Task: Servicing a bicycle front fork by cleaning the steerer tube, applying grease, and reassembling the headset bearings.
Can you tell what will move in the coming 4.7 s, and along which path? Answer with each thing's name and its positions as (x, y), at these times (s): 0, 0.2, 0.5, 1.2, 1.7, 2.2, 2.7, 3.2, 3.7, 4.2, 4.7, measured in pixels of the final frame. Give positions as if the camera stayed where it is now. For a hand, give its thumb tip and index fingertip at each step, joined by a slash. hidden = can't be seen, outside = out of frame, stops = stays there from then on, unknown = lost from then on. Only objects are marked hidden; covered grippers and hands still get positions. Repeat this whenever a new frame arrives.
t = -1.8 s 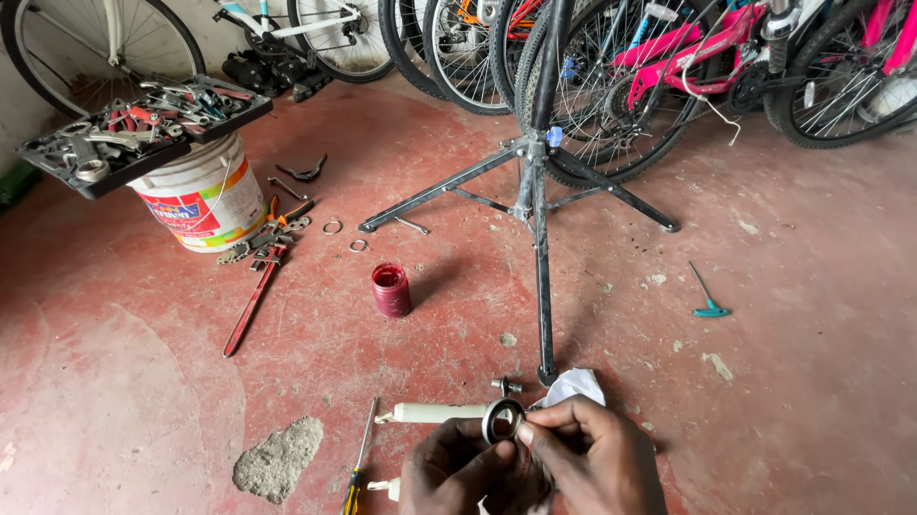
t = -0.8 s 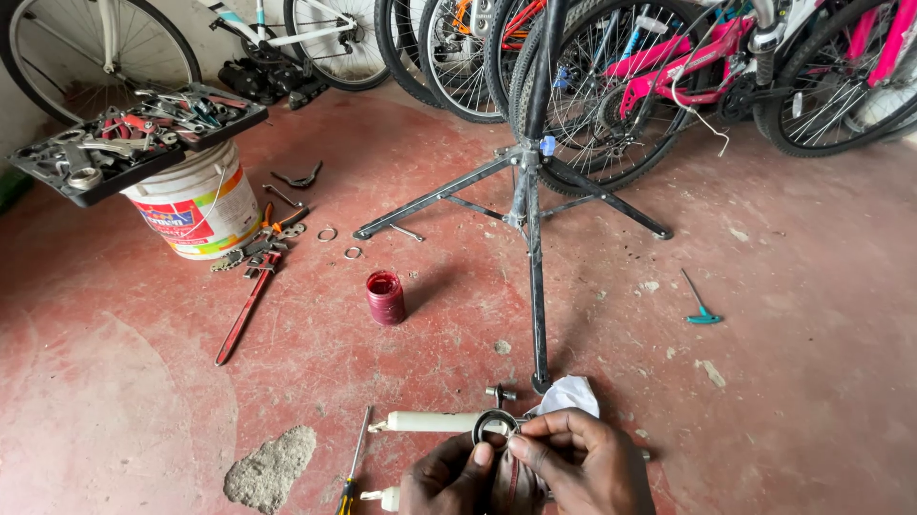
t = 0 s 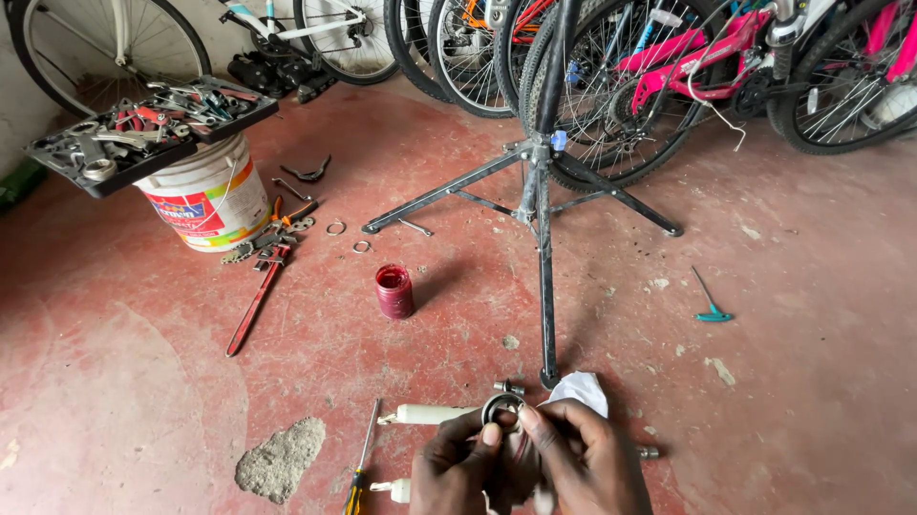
round metal headset bearing cup: (504, 413) (498, 413) (501, 410) (510, 429) (514, 419) (506, 419) (519, 452) (502, 419) (499, 416) (502, 433) (494, 401)
dirty grey rag: (519, 469) (518, 477) (517, 474) (528, 482) (535, 488) (541, 488) (547, 483) (530, 472) (520, 478) (543, 480) (523, 463)
left hand: (492, 433)/(503, 422) (493, 432)/(493, 404) (497, 432)/(492, 405) (506, 450)/(515, 421) (518, 446)/(517, 421) (494, 430)/(506, 416) (509, 445)/(517, 437) (505, 439)/(504, 417) (497, 428)/(501, 400) (501, 458)/(503, 408) (488, 420)/(493, 391)
right hand: (528, 428)/(523, 432) (525, 428)/(522, 439) (530, 434)/(524, 439) (536, 445)/(533, 439) (537, 423)/(539, 410) (540, 434)/(530, 417) (542, 437)/(532, 434) (528, 424)/(527, 416) (525, 435)/(530, 436) (531, 440)/(528, 435) (527, 420)/(527, 425)

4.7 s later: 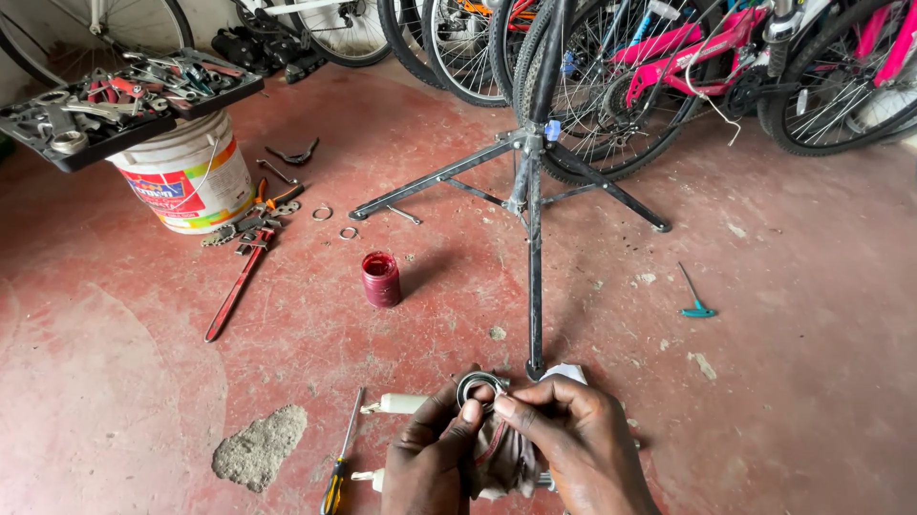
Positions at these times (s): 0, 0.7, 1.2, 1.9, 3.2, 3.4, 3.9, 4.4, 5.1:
round metal headset bearing cup: (479, 392) (489, 410) (498, 405) (514, 469) (467, 431) (446, 426) (444, 420) (447, 427) hidden
dirty grey rag: (506, 455) (516, 461) (518, 468) (547, 491) (509, 428) (509, 425) (513, 449) (527, 447) (510, 450)
left hand: (472, 411)/(477, 382) (482, 433)/(500, 395) (493, 425)/(491, 390) (492, 463)/(518, 459) (506, 424)/(497, 421) (472, 404)/(474, 411) (471, 392)/(479, 402) (483, 415)/(484, 421) (471, 408)/(482, 410)
right hand: (511, 412)/(511, 417) (515, 421)/(517, 425) (525, 428)/(527, 420) (538, 443)/(517, 441) (515, 421)/(506, 427) (546, 397)/(527, 399) (535, 405)/(520, 415) (541, 399)/(533, 411) (521, 419)/(524, 418)

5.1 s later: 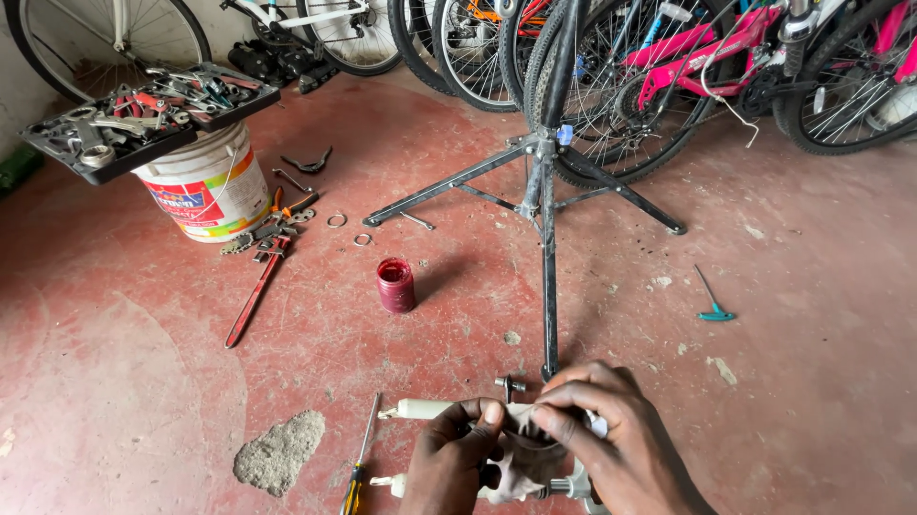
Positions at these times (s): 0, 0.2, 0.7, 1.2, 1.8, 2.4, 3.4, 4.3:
dirty grey rag: (530, 452) (541, 444) (542, 457) (533, 445) (580, 433) (553, 458) (539, 435) (543, 471)
left hand: (491, 411)/(501, 413) (501, 416)/(504, 416) (507, 409)/(517, 418) (516, 401)/(530, 400) (523, 411)/(524, 369) (536, 407)/(529, 364) (531, 399)/(517, 362) (526, 404)/(518, 368)
right hand: (542, 421)/(544, 421) (554, 412)/(543, 410) (553, 395)/(535, 409) (552, 419)/(535, 381) (568, 384)/(567, 374) (560, 404)/(553, 386) (555, 404)/(551, 388) (548, 413)/(543, 395)

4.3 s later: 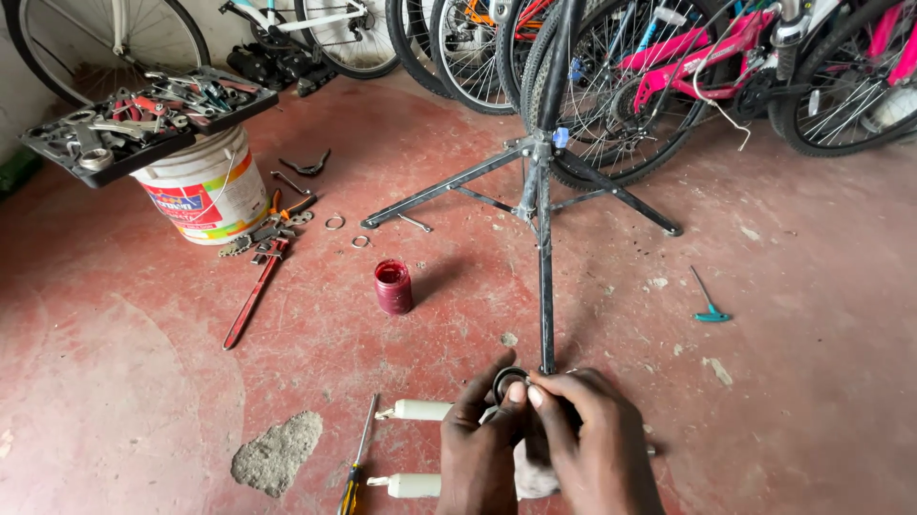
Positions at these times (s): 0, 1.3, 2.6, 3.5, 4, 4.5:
round metal headset bearing cup: (512, 385) hidden outside outside outside hidden
dirty grey rag: (533, 458) outside outside outside outside (585, 467)
long flat metal wrench: hidden hidden outside outside outside (678, 283)
left hand: (517, 393)/(510, 359) (341, 500)/(350, 494) outside outside outside unknown
right hand: (538, 402)/(534, 384) (345, 477)/(365, 480) outside outside outside (719, 373)/(668, 364)

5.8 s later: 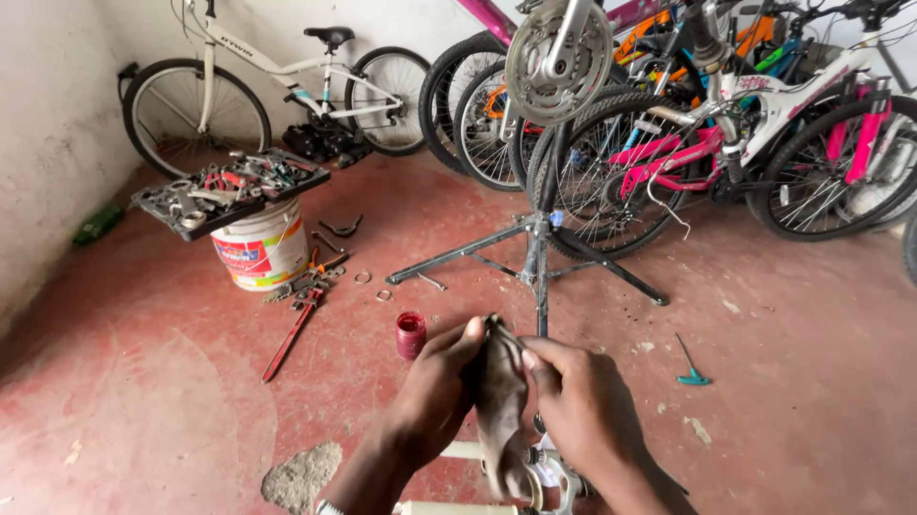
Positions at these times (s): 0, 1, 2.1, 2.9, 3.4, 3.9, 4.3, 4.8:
round metal headset bearing cup: hidden hidden (495, 346) (489, 341) (496, 358) (506, 339) (502, 353) (513, 347)
dirty grey rag: (502, 401) (499, 441) (491, 406) (502, 404) (499, 427) (522, 393) (516, 396) (512, 407)
long flat metal wrench: (519, 345) (586, 462) (519, 362) (521, 362) (578, 425) (532, 357) (528, 360) (536, 357)
left hand: (476, 320)/(507, 337) (484, 343)/(476, 377) (481, 314)/(502, 351) (497, 350)/(493, 339) (504, 368)/(493, 373) (513, 349)/(516, 352) (507, 369)/(509, 356) (516, 359)/(505, 327)
right hand: (539, 367)/(520, 349) (519, 407)/(518, 418) (536, 378)/(524, 376) (533, 379)/(531, 382) (540, 390)/(532, 398) (539, 375)/(528, 380) (543, 385)/(536, 383) (547, 379)/(539, 378)

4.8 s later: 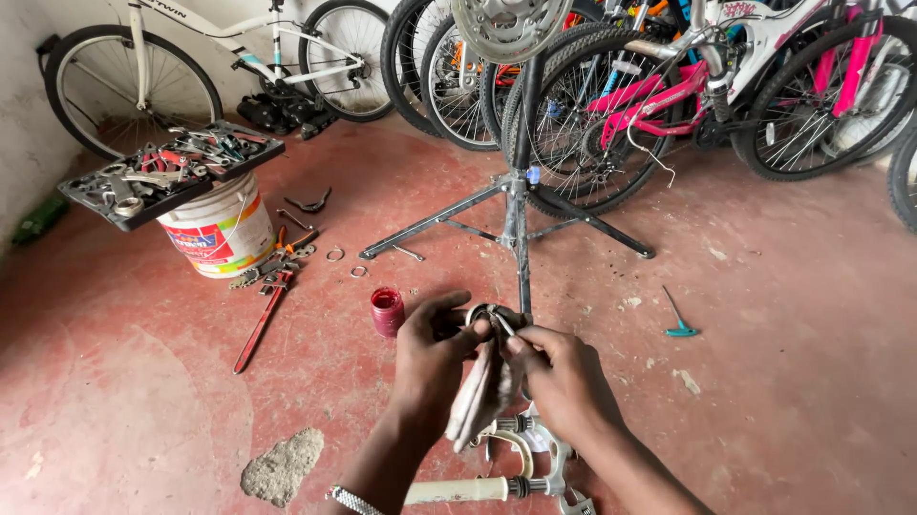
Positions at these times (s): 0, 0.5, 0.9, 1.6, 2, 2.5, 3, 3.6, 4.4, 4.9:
round metal headset bearing cup: (481, 319) (480, 320) (474, 342) (488, 316) (473, 344) (488, 308) (483, 326) (489, 334) (495, 326) (473, 329)
dirty grey rag: (483, 383) (495, 365) (490, 397) (503, 377) (485, 397) (503, 351) (492, 385) (492, 397) (504, 377) (498, 383)
long flat metal wrench: (507, 328) (503, 329) (505, 354) (513, 325) (501, 343) (507, 313) (509, 332) (509, 333) (528, 328) (527, 336)
left hand: (484, 332)/(471, 298) (481, 335)/(478, 300) (469, 354)/(484, 341) (495, 329)/(492, 314) (469, 362)/(480, 357) (498, 323)/(499, 309) (482, 342)/(498, 328) (482, 339)/(495, 322) (502, 340)/(497, 312) (492, 335)/(487, 326)
right hand: (519, 350)/(511, 349) (511, 353)/(500, 358) (526, 381)/(513, 386) (525, 346)/(520, 345) (515, 373)/(514, 378) (508, 335)/(493, 335) (526, 353)/(525, 363) (519, 353)/(517, 359) (542, 346)/(540, 357) (524, 351)/(529, 378)

